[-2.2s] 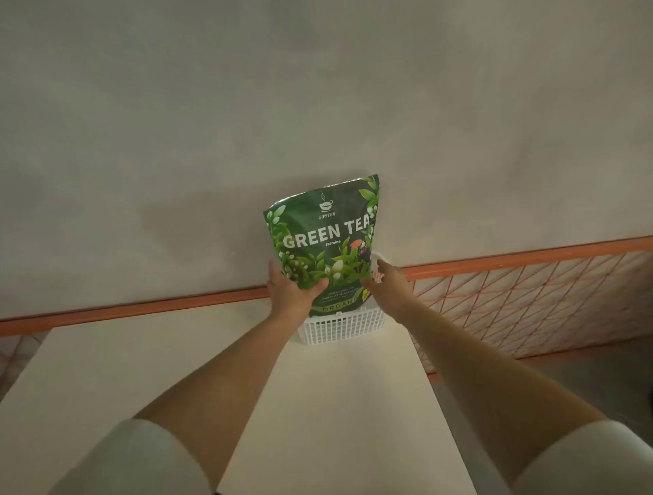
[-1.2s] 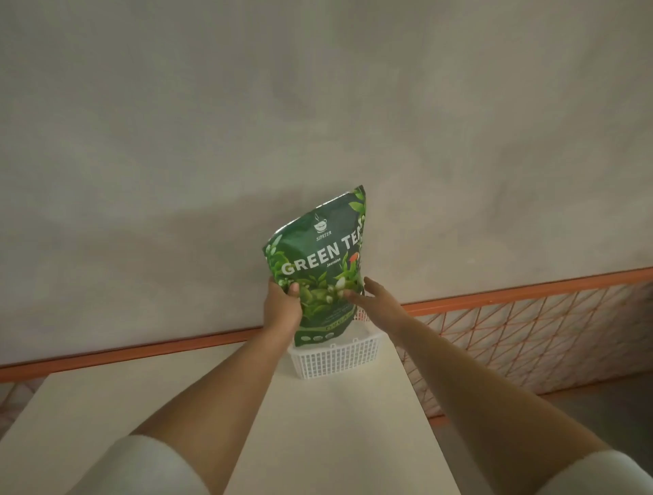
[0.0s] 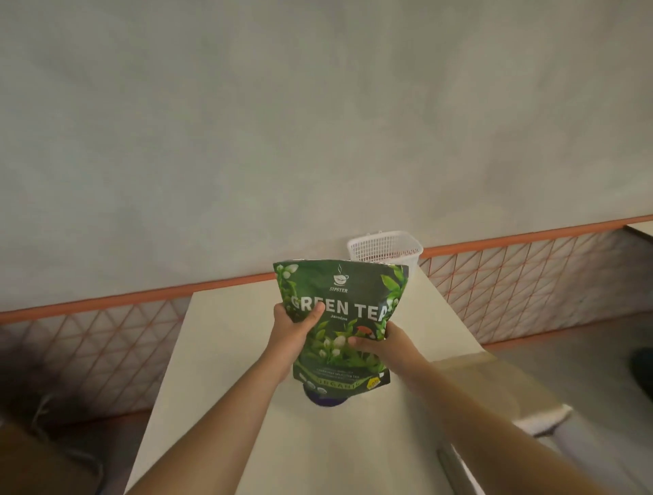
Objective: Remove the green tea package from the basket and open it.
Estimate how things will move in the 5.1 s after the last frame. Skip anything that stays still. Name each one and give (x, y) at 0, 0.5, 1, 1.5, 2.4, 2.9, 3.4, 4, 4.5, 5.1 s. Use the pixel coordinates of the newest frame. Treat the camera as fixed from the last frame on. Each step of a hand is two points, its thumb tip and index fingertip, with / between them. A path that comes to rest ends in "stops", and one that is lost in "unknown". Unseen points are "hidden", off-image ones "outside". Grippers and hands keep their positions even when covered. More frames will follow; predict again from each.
green tea pouch: (340, 325) (343, 399) (351, 403) (349, 417) (347, 420) (344, 418) (345, 417) (351, 413) (354, 414) (357, 419)
left hand: (325, 302)/(299, 304) (324, 378)/(294, 373) (334, 375)/(290, 359) (374, 356)/(365, 370) (366, 387)/(369, 404) (365, 391)/(369, 407) (362, 392)/(368, 403) (331, 364)/(339, 377) (335, 371)/(349, 379) (329, 345)/(338, 360)
right hand: (346, 344)/(352, 326) (357, 415)/(372, 384) (400, 369)/(401, 364) (384, 385)/(382, 386) (384, 396)/(382, 404) (379, 410)/(373, 407) (374, 404)/(365, 393) (378, 401)/(360, 395) (369, 376)/(355, 374) (367, 384)/(357, 384)

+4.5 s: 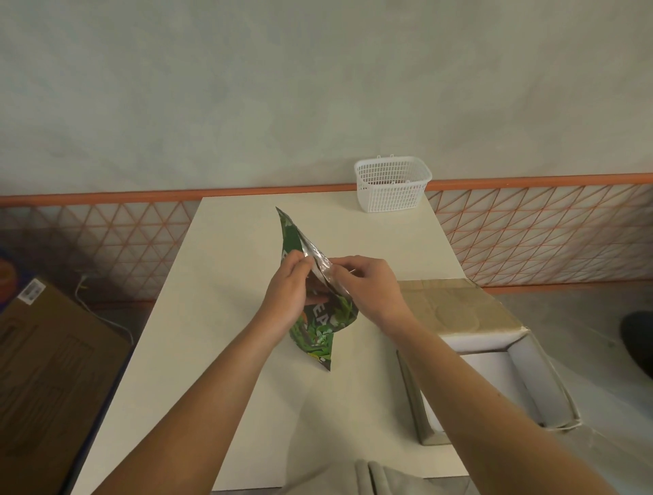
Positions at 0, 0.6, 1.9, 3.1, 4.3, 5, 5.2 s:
green tea pouch: (317, 293) (319, 297) (321, 280) (316, 262) (323, 260) (339, 263) (334, 263)
left hand: (307, 258)/(318, 266) (304, 235)/(310, 250) (317, 240)/(295, 239) (289, 206)/(284, 210) (302, 276)/(299, 219) (312, 281)/(315, 228) (323, 277)/(319, 225)
right hand: (334, 264)/(323, 261) (332, 270)/(323, 270) (331, 252)/(343, 237) (359, 244)/(365, 241) (363, 246)/(347, 249) (373, 249)/(366, 230) (350, 261)/(344, 254)

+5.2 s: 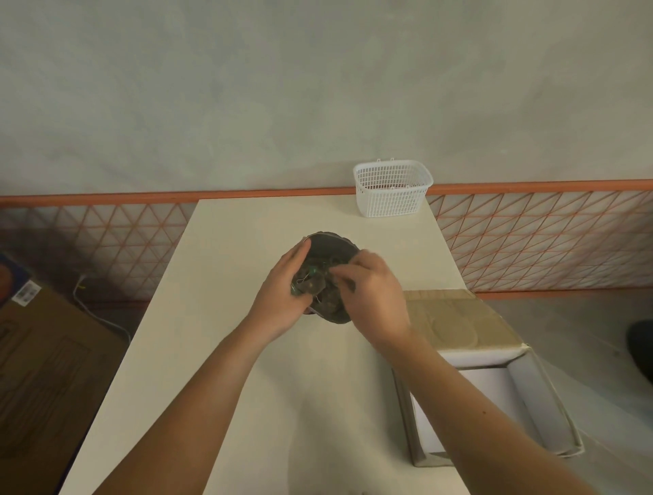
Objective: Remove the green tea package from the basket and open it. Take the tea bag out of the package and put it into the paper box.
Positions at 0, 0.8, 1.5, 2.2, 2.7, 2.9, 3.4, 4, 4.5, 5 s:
green tea pouch: (324, 277) (332, 280) (356, 283) (378, 292) (389, 303) (391, 309) (388, 309) (381, 311) stops
pair of pyramid tea bags: hidden hidden (390, 257) (516, 281) (471, 382) (455, 395) (458, 421) stops
pyramid tea bag with string: hidden hidden hidden hidden hidden hidden (387, 312) (441, 371) (446, 362) (434, 406)
left hand: (312, 292)/(310, 236) (315, 289)/(320, 239) (322, 263)/(328, 242) (347, 270)/(351, 248) (369, 285)/(377, 264) (371, 290)/(380, 270) (367, 291)/(376, 270) (358, 292)/(367, 266) (358, 294)/(368, 270) (353, 298)/(348, 289)
right hand: (341, 275)/(335, 267) (335, 280)/(334, 287) (392, 241)/(384, 235) (500, 251)/(480, 238) (473, 362)/(460, 369) (456, 381)/(445, 376) (410, 333)/(413, 321) (439, 283)/(431, 281) (460, 309)/(453, 313) (436, 373)/(447, 396)

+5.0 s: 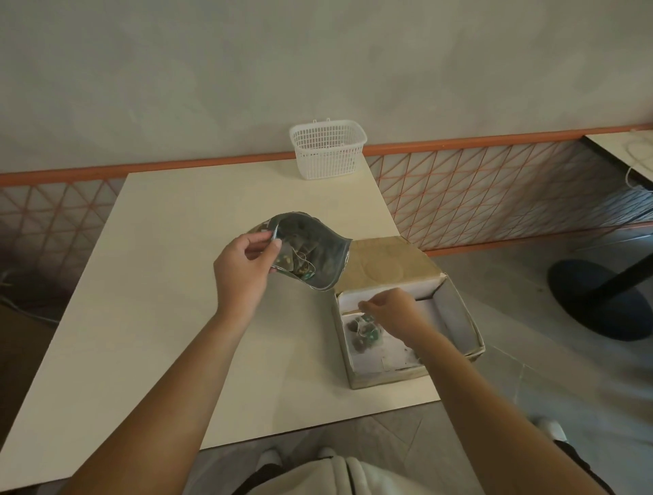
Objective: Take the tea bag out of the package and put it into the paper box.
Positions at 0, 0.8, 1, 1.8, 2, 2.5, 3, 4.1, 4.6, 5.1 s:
green tea pouch: (303, 251) (263, 259) (250, 263) (252, 274) (253, 285) (265, 284) (276, 297) (286, 284) (302, 276) (306, 276)
pair of pyramid tea bags: hidden hidden hidden hidden hidden hidden hidden (300, 309) (348, 283) (367, 328)
left hand: (275, 239)/(270, 232) (218, 234)/(228, 237) (201, 260)/(230, 259) (225, 259)/(262, 255) (226, 264)/(256, 256) (240, 266)/(266, 247) (253, 277)/(280, 263) (249, 281)/(293, 270) (260, 275)/(297, 263) (270, 275)/(306, 263)
right hand: (362, 303)/(371, 320) (295, 254)/(279, 215) (278, 254)/(260, 214) (246, 234)/(239, 225) (251, 250)/(241, 238) (265, 260)/(255, 251) (279, 275)/(271, 266) (297, 292)/(308, 291) (358, 258)/(362, 262) (369, 309)/(364, 307)

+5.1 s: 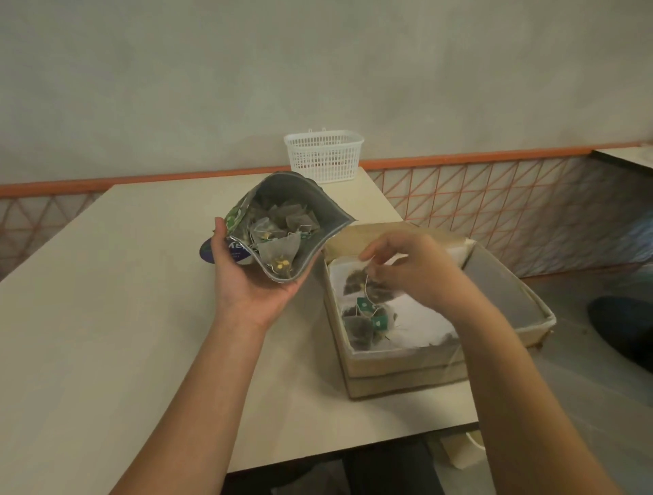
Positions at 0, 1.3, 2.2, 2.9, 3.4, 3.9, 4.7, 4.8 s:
green tea pouch: (284, 226) (268, 225) (284, 229) (277, 230) (276, 230) (268, 231) (284, 232) (284, 232)
pair of pyramid tea bags: (369, 285) hidden (382, 322) (382, 322) hidden hidden hidden hidden
pyramid tea bag with tag: hidden (271, 254) (364, 285) (358, 325) stops
small bunch of pyramid tea bags: hidden hidden hidden hidden (272, 251) (273, 249) (385, 195) (384, 228)
left hand: (231, 214)/(284, 213) (216, 218)/(277, 215) (226, 217)/(286, 215) (223, 216)/(292, 215) (217, 217)/(279, 220) (219, 218)/(285, 219) (229, 219)/(282, 215) (229, 220)/(287, 214)
right hand: (371, 268)/(364, 261) (277, 231)/(265, 224) (360, 270)/(358, 269) (310, 241)/(306, 239) (287, 249)/(275, 243) (286, 251)/(292, 243) (400, 189)/(397, 186) (395, 219)/(391, 219)

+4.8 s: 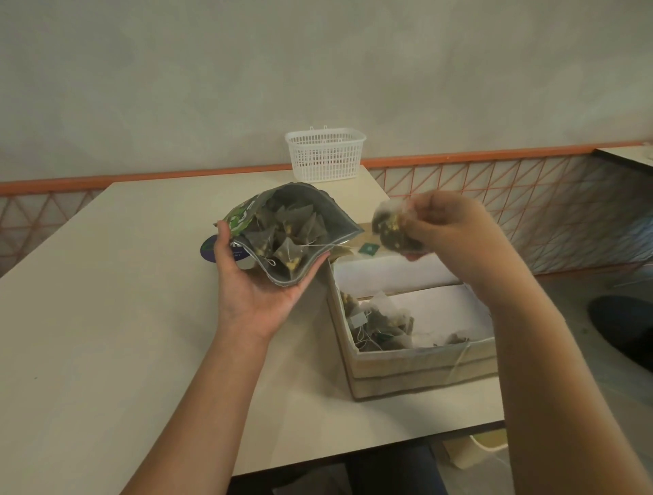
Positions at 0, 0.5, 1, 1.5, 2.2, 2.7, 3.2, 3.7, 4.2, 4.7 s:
small bunch of pyramid tea bags: (394, 228) (374, 301) (370, 313) (370, 313) (370, 313) (370, 313) (370, 313) hidden hidden hidden
pyramid tea bag with green tag: (290, 254) (292, 253) (290, 254) (353, 239) (374, 292) (374, 292) hidden hidden hidden hidden
tangled bunch of pyramid tea bags: hidden hidden hidden (324, 226) (344, 239) (366, 231) (398, 247) (376, 307) (388, 307) (390, 319)
left hand: (232, 218)/(291, 213) (236, 217)/(293, 220) (239, 219)/(291, 219) (239, 218)/(291, 216) (242, 220)/(295, 218) (241, 218)/(291, 213) (243, 218)/(296, 218) (245, 216)/(302, 218) (241, 216)/(296, 217) (235, 217)/(288, 214)
right hand: (402, 218)/(398, 219) (371, 273)/(349, 273) (336, 243)/(338, 252) (400, 189)/(397, 193) (352, 238)/(356, 258) (372, 209)/(374, 217) (409, 227)/(408, 237) (379, 312)/(379, 294) (393, 321)/(384, 306) (365, 279)/(359, 280)

